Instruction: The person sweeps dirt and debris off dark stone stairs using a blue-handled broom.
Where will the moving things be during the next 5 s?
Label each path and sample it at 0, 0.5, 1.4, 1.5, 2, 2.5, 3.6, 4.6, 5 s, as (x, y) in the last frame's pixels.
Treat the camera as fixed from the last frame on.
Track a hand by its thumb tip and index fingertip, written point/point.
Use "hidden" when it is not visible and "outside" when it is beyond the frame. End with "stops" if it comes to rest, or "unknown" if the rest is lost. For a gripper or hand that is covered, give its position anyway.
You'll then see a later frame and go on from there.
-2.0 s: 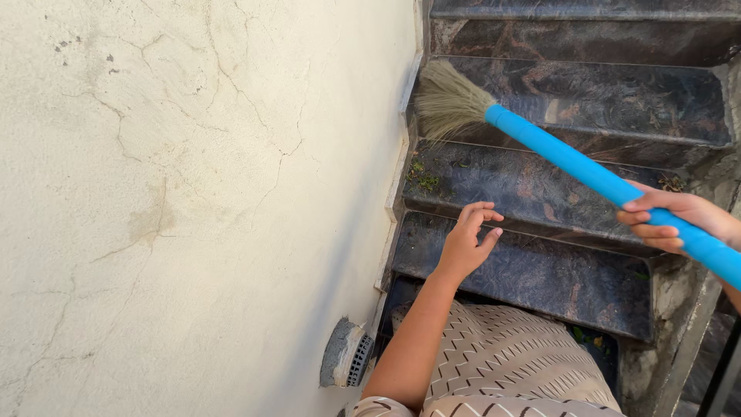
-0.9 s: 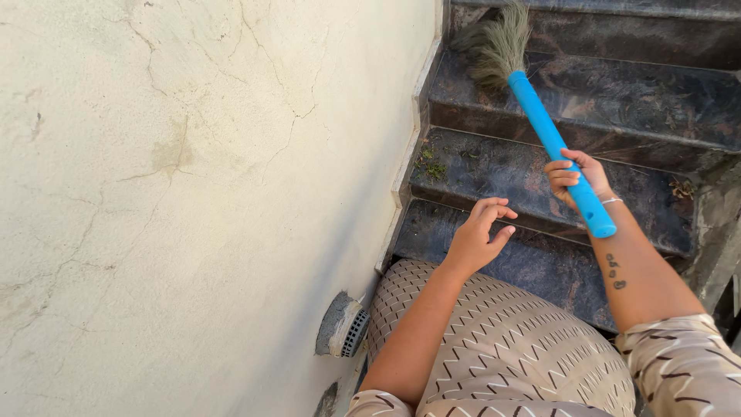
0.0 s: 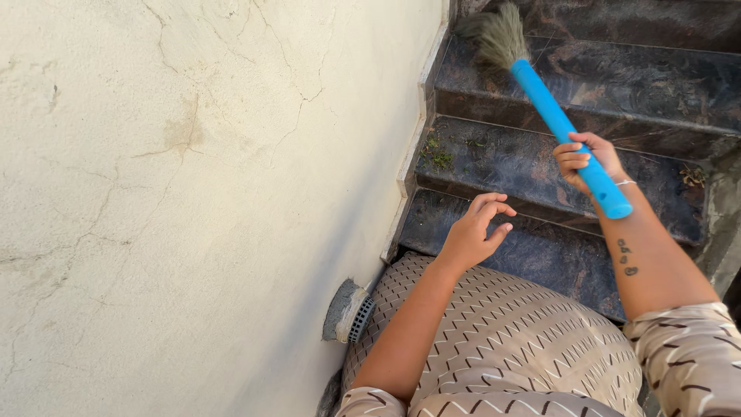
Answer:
blue-handled grass broom: (540, 95) (578, 105) (659, 127) (669, 130) (599, 165) (655, 154) (708, 178) (598, 154) (465, 122)
left hand: (509, 227)/(509, 214) (495, 213)/(495, 200) (483, 205)/(485, 192) (489, 211)/(492, 196) (559, 288)/(565, 258) (639, 247)/(618, 242) (686, 283)/(676, 276) (586, 243)/(574, 240) (488, 195)/(478, 197)

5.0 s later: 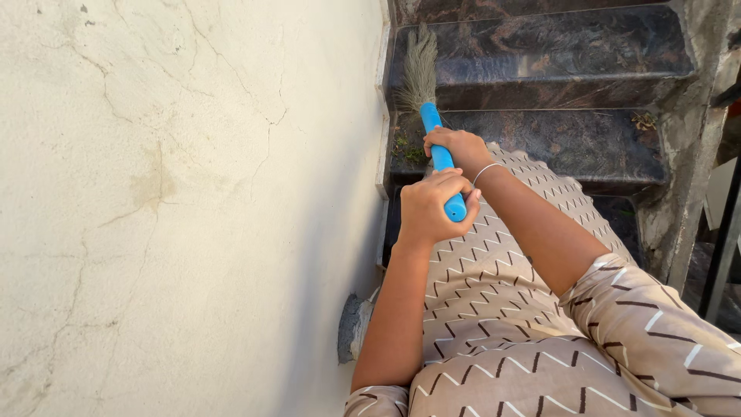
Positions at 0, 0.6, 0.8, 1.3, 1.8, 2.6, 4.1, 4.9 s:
blue-handled grass broom: (432, 122) (591, 135) (579, 127) (448, 111) (521, 111) (668, 116) (566, 89) (681, 85)
left hand: (476, 190)/(466, 195) (546, 206)/(540, 203) (535, 197)/(528, 195) (488, 185)/(478, 188) (564, 194)/(554, 195) (661, 211)/(649, 210) (442, 286)/(384, 252) (551, 213)/(517, 168)
right hand: (438, 165)/(432, 151) (557, 171)/(555, 163) (543, 163)/(544, 157) (441, 154)/(439, 143) (493, 163)/(497, 147) (600, 158)/(604, 150) (546, 119)/(550, 109) (651, 112)/(658, 107)

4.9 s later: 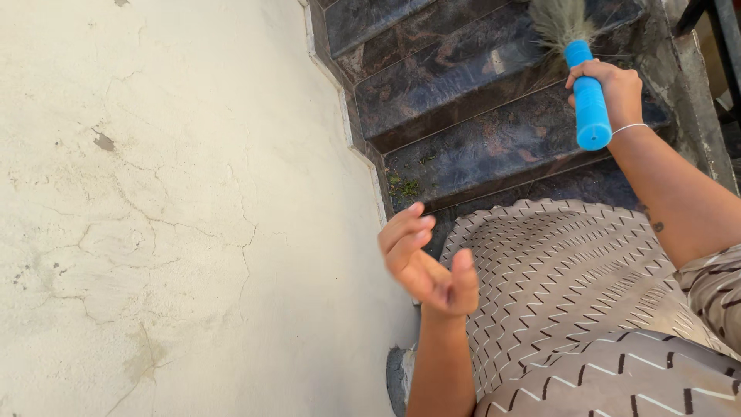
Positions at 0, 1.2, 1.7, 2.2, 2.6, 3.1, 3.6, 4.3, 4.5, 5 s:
blue-handled grass broom: (580, 60) (518, 108) (620, 85) (614, 91) (597, 78) (508, 137) (520, 138) (415, 146) (463, 137) (490, 82)
left hand: (472, 247)/(427, 228) (576, 176)/(575, 197) (676, 173)/(667, 196) (684, 173)/(676, 194) (617, 200)/(616, 185) (472, 215)/(470, 207) (458, 220)/(455, 210) (449, 230)/(441, 219) (430, 237)/(422, 228) (490, 202)/(454, 177)
right hand: (569, 90)/(572, 84) (520, 147)/(513, 146) (607, 145)/(598, 126) (628, 134)/(601, 137) (629, 123)/(623, 122) (520, 199)/(534, 163) (590, 194)/(577, 166) (450, 173)/(441, 151) (538, 141)/(512, 125) (570, 103)/(534, 85)

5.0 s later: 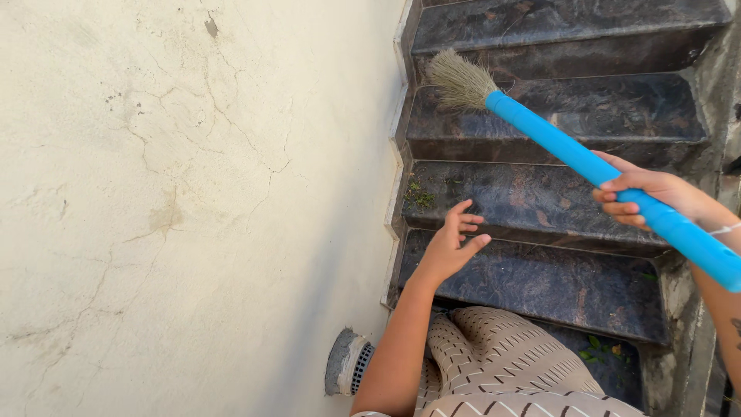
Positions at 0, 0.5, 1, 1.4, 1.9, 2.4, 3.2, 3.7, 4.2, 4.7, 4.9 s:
blue-handled grass broom: (544, 136) (443, 159) (477, 153) (606, 166) (638, 180) (432, 157) (518, 174) (392, 170) (450, 165) (620, 173) (657, 177)
left hand: (487, 239)/(468, 202) (487, 222)/(468, 222) (507, 233)/(490, 231) (576, 240)/(561, 237) (596, 247)/(594, 239) (451, 233)/(442, 244) (487, 237)/(478, 259) (437, 233)/(433, 252) (483, 229)/(475, 254) (603, 256)/(577, 276) (627, 266)/(599, 286)
right hand: (605, 189)/(583, 158) (451, 200)/(428, 182) (460, 198)/(459, 192) (551, 208)/(552, 201) (581, 217)/(584, 212) (428, 195)/(429, 192) (505, 211)/(503, 211) (415, 211)/(409, 204) (458, 201)/(454, 199) (579, 214)/(578, 213) (596, 220)/(595, 220)

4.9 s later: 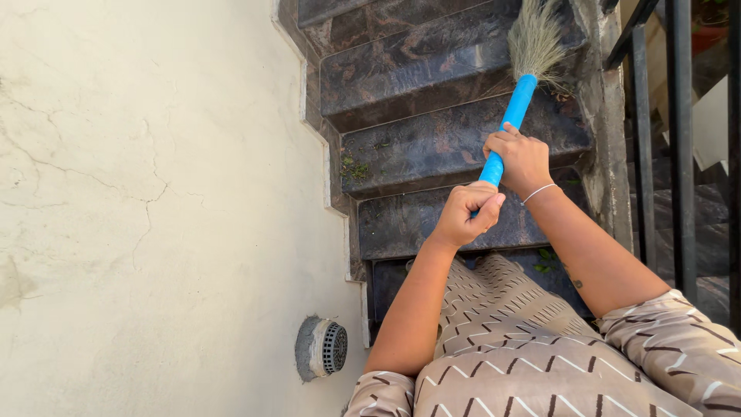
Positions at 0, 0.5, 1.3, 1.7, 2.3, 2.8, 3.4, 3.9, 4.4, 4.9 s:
blue-handled grass broom: (519, 101) (467, 100) (570, 117) (462, 123) (348, 141) (422, 128) (459, 123) (544, 99) (545, 115) (563, 102)
left hand: (499, 197)/(483, 222) (483, 205)/(471, 226) (514, 211)/(498, 239) (401, 206)/(399, 235) (367, 219)/(360, 242) (409, 200)/(404, 226) (434, 187)/(441, 183) (494, 189)/(520, 179) (510, 185)/(516, 195) (539, 193)/(534, 212)
right hand: (493, 154)/(491, 155) (451, 165)/(449, 162) (520, 177)/(518, 173) (436, 176)/(433, 171) (367, 181)/(363, 181) (456, 210)/(459, 175) (446, 189)/(452, 173) (532, 169)/(500, 171) (501, 164)/(505, 161) (522, 168)/(525, 159)

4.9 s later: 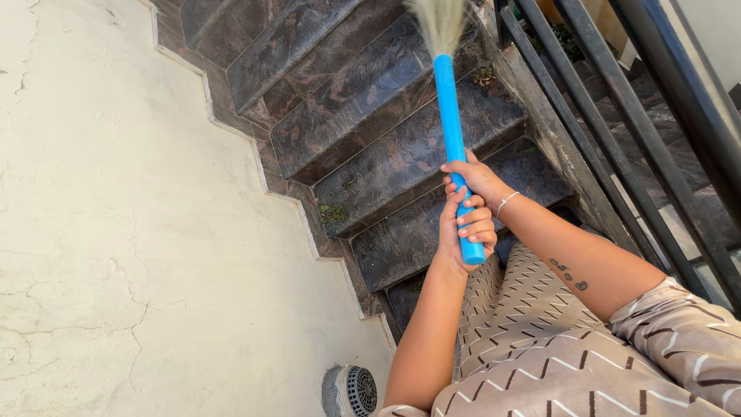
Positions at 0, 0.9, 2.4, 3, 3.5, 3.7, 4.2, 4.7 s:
blue-handled grass broom: (448, 102) (467, 119) (276, 215) (228, 246) (253, 211) (294, 177) (419, 116) (433, 94)
left hand: (461, 189)/(463, 209) (460, 205)/(467, 218) (275, 274)/(287, 268) (222, 295)/(222, 270) (285, 270)/(274, 261) (306, 255)/(303, 259) (407, 216)/(406, 218) (462, 191)/(453, 201)
right hand: (444, 169)/(448, 158) (449, 180)/(458, 172) (319, 251)/(297, 222) (239, 263)/(231, 255) (292, 235)/(290, 231) (319, 213)/(318, 214) (417, 176)/(416, 171) (431, 141)/(434, 137)

